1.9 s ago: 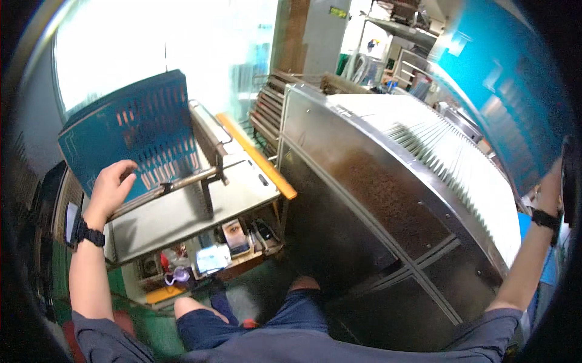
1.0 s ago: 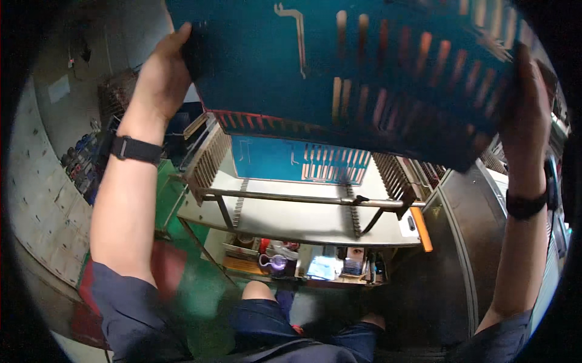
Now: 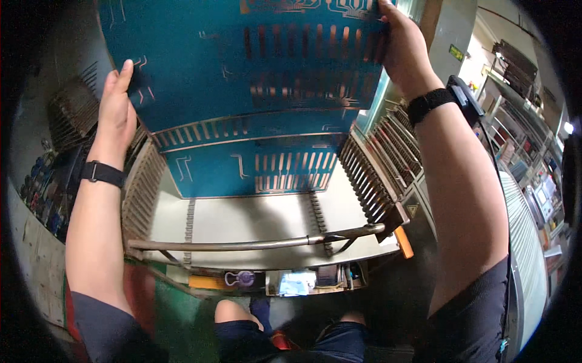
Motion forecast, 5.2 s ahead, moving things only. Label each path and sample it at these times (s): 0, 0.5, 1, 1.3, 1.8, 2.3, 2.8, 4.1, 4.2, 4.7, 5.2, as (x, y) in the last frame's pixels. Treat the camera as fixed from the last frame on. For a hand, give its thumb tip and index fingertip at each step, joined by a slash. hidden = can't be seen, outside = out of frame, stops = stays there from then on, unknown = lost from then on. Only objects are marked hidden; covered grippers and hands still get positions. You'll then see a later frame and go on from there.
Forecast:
blue circuit boards with copper traces: (250, 59) (266, 87) (267, 72) (258, 84) (260, 81) (264, 81) (255, 83) (267, 143) stops
left hand: (127, 60)/(135, 58) (168, 85)/(163, 81) (156, 72)/(157, 71) (153, 75)/(149, 71) (150, 80)/(151, 77) (154, 80)/(151, 75) (151, 80)/(149, 76) (186, 92)/(180, 67) (191, 98)/(189, 70) (273, 178)/(279, 144) (343, 261)/(332, 243)
right hand: outside/(366, 6) (379, 59)/(366, 66) (383, 55)/(366, 60) (414, 61)/(399, 60) (391, 109)/(395, 104) (368, 130)/(370, 112) (364, 126)/(364, 108) (385, 116)/(387, 105) (391, 114)/(391, 102) (383, 250)/(384, 230) (367, 251)/(365, 245)

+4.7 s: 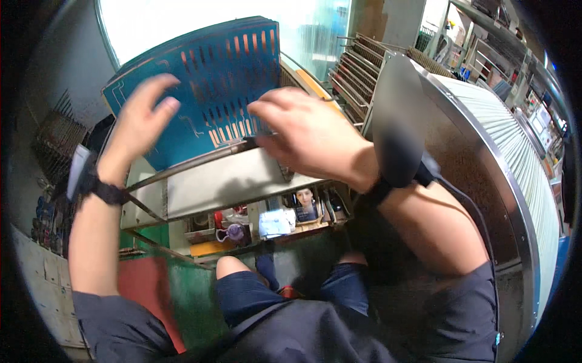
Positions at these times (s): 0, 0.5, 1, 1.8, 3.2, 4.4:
left hand: (170, 104)/(172, 80) (247, 161)/(241, 150) (233, 162)/(223, 164) (264, 139)/(258, 137) (261, 147)/(262, 136) (446, 303)/(470, 279)
right hand: (269, 135)/(263, 114) (262, 143)/(265, 141) (239, 144)/(246, 144) (466, 115)/(464, 93) (457, 115)/(456, 101) (328, 86)/(329, 70)

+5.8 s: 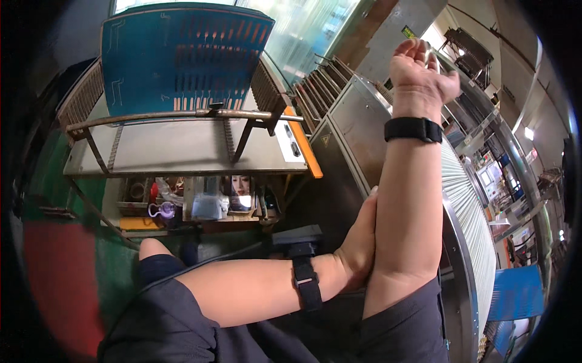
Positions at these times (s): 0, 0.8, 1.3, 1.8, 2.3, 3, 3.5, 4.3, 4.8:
left hand: (383, 184)/(417, 196) (355, 229)/(389, 239) (355, 177)/(385, 177) (340, 234)/(357, 236) (336, 161)/(381, 174) (352, 117)/(377, 119) (431, 218)/(411, 142) (403, 303)/(411, 229) (378, 226)/(384, 218)
right hand: (454, 75)/(433, 53) (458, 37)/(425, 9) (459, 88)/(419, 28) (445, 11)/outside (419, 64)/(397, 47) (414, 80)/(404, 79) (433, 94)/(420, 91) (447, 94)/(431, 87) (447, 73)/(434, 68)

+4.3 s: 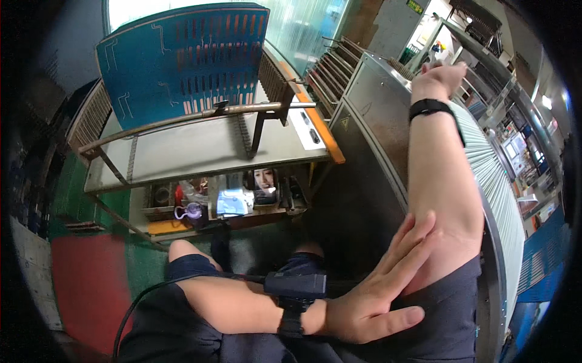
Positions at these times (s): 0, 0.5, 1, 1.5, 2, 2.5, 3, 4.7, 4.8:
left hand: (417, 303)/(426, 222) (394, 216)/(403, 205) (371, 259)/(380, 258) (210, 100)/(274, 94) (248, 226)/(261, 208) (163, 262)/(153, 252) (209, 158)/(212, 123) (194, 108)/(200, 89) (192, 116)/(199, 89)
right hand: (456, 63)/(438, 57) (452, 40)/(438, 37) (442, 16)/(432, 16) (424, 87)/(426, 88) (421, 89)/(423, 92) (415, 86)/(418, 85) (421, 94)/(425, 97) unknown

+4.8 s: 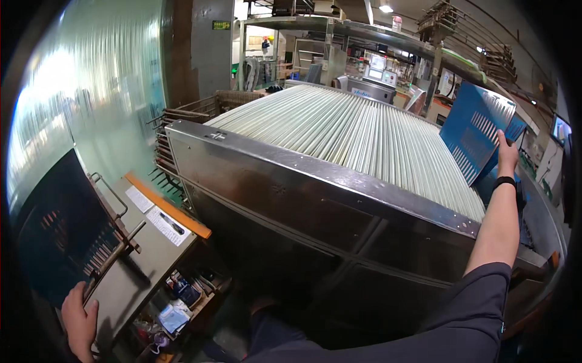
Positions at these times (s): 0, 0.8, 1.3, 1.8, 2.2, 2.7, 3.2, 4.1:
blue circuit boards with copper traces: (476, 132) hidden hidden hidden (478, 125) (471, 101) (240, 39) hidden
left hand: (92, 307)/(81, 287) (101, 322)/(83, 305) (108, 340)/(86, 322) (111, 334)/(88, 311) (121, 322)/(96, 304) (113, 327)/(90, 308) (67, 331)/(50, 302) unknown

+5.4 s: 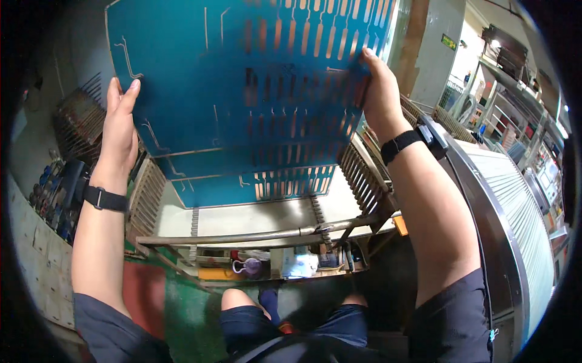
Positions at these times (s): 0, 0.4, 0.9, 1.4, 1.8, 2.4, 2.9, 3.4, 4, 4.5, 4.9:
blue circuit boards with copper traces: (246, 82) (246, 96) (256, 96) (275, 100) (271, 117) (271, 141) (283, 154) (262, 146) stops
left hand: (136, 76)/(131, 71) (139, 88)/(133, 75) (189, 50)/(189, 4) (296, 42)/(298, 5) (286, 42)/(292, 5) (295, 52)/(299, 16) (300, 120)/(307, 80) (288, 218)/(288, 187) (291, 223)/(291, 194) (319, 252)/(308, 233) (306, 236)/(303, 231)
right hand: (370, 48)/(356, 62) (384, 64)/(371, 63) (327, 239)/(331, 228) (325, 231)/(341, 227) (337, 228)/(346, 219) (337, 233)/(340, 224) (335, 241)/(333, 222) (351, 252)/(354, 224) outside outside (317, 237)/(321, 220)

